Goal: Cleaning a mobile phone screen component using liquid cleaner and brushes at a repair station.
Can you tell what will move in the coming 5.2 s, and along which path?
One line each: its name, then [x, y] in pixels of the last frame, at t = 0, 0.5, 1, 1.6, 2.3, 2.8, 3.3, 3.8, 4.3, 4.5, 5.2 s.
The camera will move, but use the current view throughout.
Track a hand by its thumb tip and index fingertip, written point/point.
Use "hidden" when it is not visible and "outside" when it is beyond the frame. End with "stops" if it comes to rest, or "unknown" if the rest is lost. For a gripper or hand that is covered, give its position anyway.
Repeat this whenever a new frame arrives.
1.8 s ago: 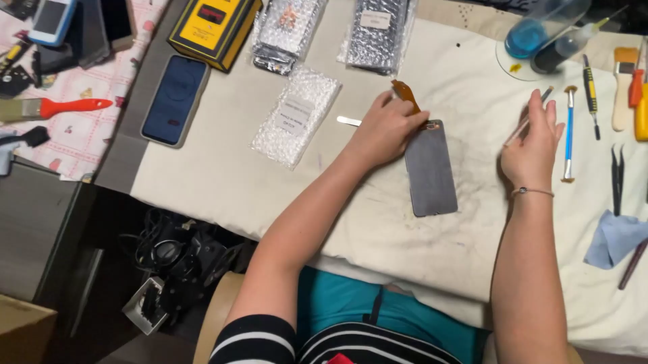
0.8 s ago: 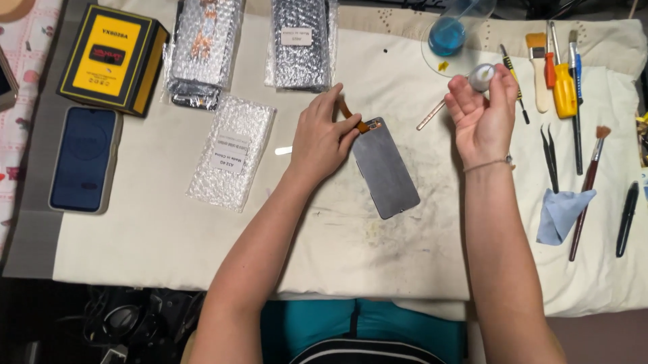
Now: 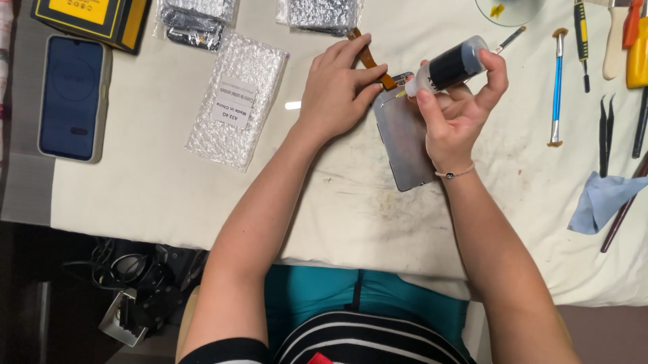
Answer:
needle-tip squeeze bottle with black band: [451, 67] [462, 66] [494, 62] [466, 73] [495, 110] [491, 106] [459, 132] [494, 117] [524, 104] [541, 93] outside
silver metal tweezers: [293, 105] [293, 105] [293, 105] [293, 105] [293, 105] [293, 105] [293, 105] [293, 105] [293, 105] [293, 105] [333, 102]
left hand: [380, 86]/[387, 68] [379, 87]/[387, 70] [380, 86]/[387, 69] [379, 86]/[385, 69] [379, 86]/[385, 69] [379, 86]/[385, 69] [379, 85]/[385, 68] [377, 87]/[382, 57] [379, 84]/[378, 55] [378, 79]/[376, 59] [366, 80]/[367, 64]
right hand: [423, 89]/[482, 57] [436, 85]/[492, 57] [466, 79]/[527, 53] [443, 93]/[497, 61] [466, 127]/[525, 103] [463, 122]/[526, 105] [442, 154]/[483, 119] [472, 136]/[527, 109] [505, 120]/[561, 91] [542, 98]/[563, 84] outside

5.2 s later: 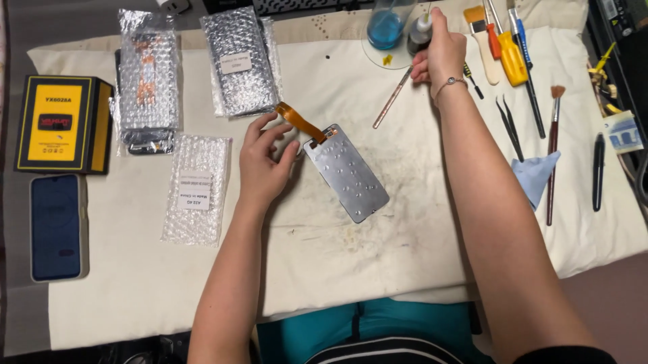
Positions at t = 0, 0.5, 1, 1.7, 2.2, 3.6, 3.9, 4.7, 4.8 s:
blue double-ended brush: [452, 100] [452, 100] [452, 100] [382, 107] [368, 109] [344, 139] [341, 147] [349, 141] [353, 141]
silver metal tweezers: [274, 166] [294, 158] [267, 172] [233, 197] stops
left hand: [295, 142]/[293, 129] [297, 164]/[293, 159] [262, 180]/[266, 183] [307, 156]/[307, 132] [302, 151]/[305, 129] [293, 151]/[301, 127] stops
right hand: [436, 9]/[419, 41] [501, 11]/[490, 15] [486, 115]/[490, 114] [353, 120]/[349, 134] [344, 120]/[356, 139] [311, 145]/[308, 148] [308, 147]/[306, 150] [322, 153]/[320, 169] [322, 148]/[319, 159]

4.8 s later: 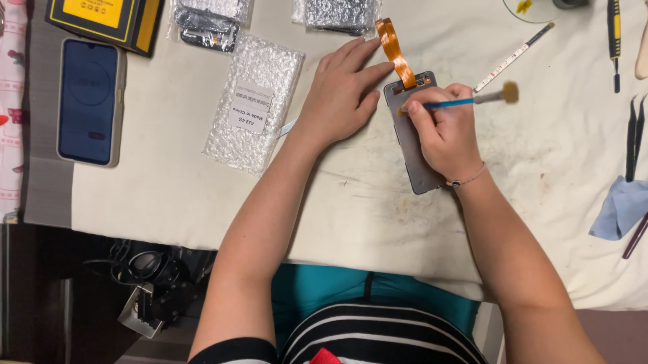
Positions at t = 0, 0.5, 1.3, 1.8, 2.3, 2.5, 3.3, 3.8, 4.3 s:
phone screen with orange flex cable: [411, 140] [416, 135] [420, 134] [421, 134] [420, 134] [422, 133] [418, 131] [414, 113] [417, 125]
blue double-ended brush: [457, 102] [469, 108] [483, 82] [499, 75] [490, 91] [491, 108] [464, 104] [447, 120] [466, 138]
left hand: [374, 93]/[394, 64] [387, 98]/[393, 66] [383, 96]/[392, 66] stops
right hand: [415, 101]/[404, 112] [425, 101]/[412, 114] [437, 80]/[428, 95] [457, 76]/[446, 104] [450, 98]/[445, 124] [447, 101]/[435, 116] [430, 119]/[432, 143] [411, 120]/[400, 138] [422, 133]/[415, 145]

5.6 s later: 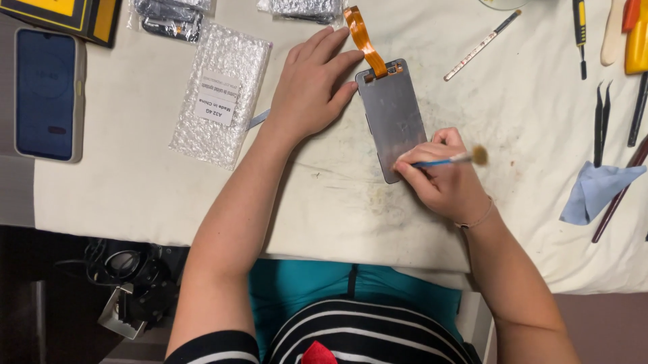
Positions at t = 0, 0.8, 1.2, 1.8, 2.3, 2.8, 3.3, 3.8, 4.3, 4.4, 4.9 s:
blue double-ended brush: [440, 163] [445, 160] [468, 127] [455, 141] [471, 116] [477, 150] [470, 161] [466, 100] [507, 121] stops
long maroon fan brush: [624, 187] [624, 187] [624, 187] [624, 187] [624, 187] [624, 187] [624, 187] [624, 187] [624, 187] [624, 187] outside
left hand: [354, 85]/[362, 55] [353, 84]/[362, 55] [354, 84]/[362, 55] [354, 86]/[362, 55] [354, 85]/[361, 56] [353, 85]/[345, 73] [355, 88]/[360, 69] [370, 81]/[364, 68] [381, 76]/[372, 71] [382, 77]/[374, 72] [367, 72]/[369, 48]
right hand: [398, 160]/[400, 172] [401, 170]/[396, 182] [426, 138]/[416, 151] [410, 130]/[400, 139] [426, 115]/[416, 131] [434, 153]/[421, 170] [427, 157]/[419, 171] [425, 86]/[412, 98] [563, 161]/[561, 164] [633, 172]/[634, 168] outside

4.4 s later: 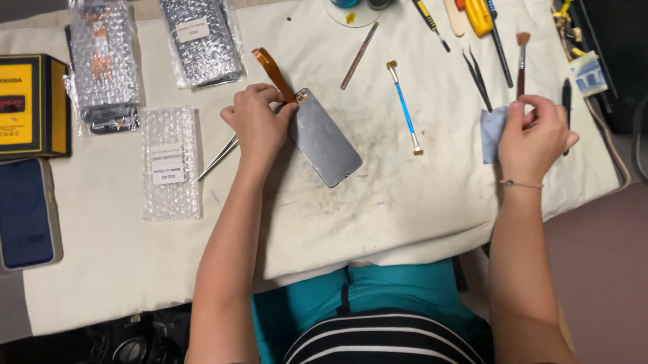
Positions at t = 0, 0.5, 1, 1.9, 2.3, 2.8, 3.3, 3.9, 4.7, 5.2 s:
phone screen with orange flex cable: [323, 138] [314, 131] [307, 128] [297, 117] stops
long maroon fan brush: [520, 83] [564, 75] [332, 114] [317, 137] [304, 138] [300, 145] [307, 147] [321, 126] [342, 124] [332, 138]
left hand: [294, 105]/[287, 104] [276, 105]/[273, 88] [282, 107]/[269, 84] [253, 92]/[261, 104] [253, 91]/[267, 82] [255, 95]/[268, 86] stops
right hand: [518, 106]/[518, 103] [547, 98]/[553, 70] [341, 163]/[345, 141] [352, 147]/[339, 139] [342, 149]/[331, 143] [336, 154]/[325, 149] [339, 152]/[329, 150] [361, 133]/[349, 128] [374, 128]/[364, 123] [360, 145]/[356, 150]

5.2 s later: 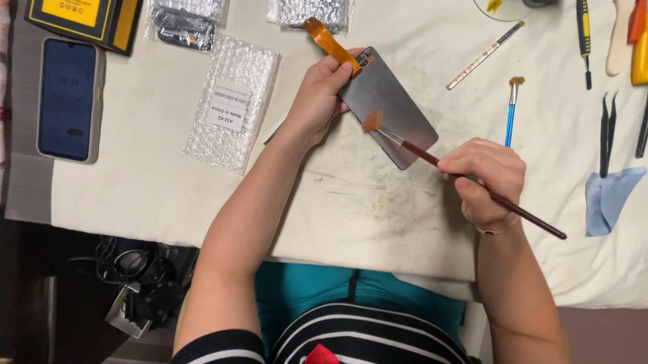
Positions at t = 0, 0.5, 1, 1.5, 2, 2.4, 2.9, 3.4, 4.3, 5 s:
long maroon fan brush: [466, 178] [485, 183] [499, 166] [487, 164] [507, 184] [526, 183] [529, 178] [505, 170] [526, 181] [531, 180]
right hand: [460, 174]/[445, 172] [478, 182]/[462, 175] [488, 164]/[480, 152] [478, 161]/[469, 154] [488, 181]/[478, 175] [505, 174]/[497, 171] [518, 176]/[505, 169] [497, 168]/[484, 160] [510, 177]/[498, 174] [512, 172]/[498, 172]

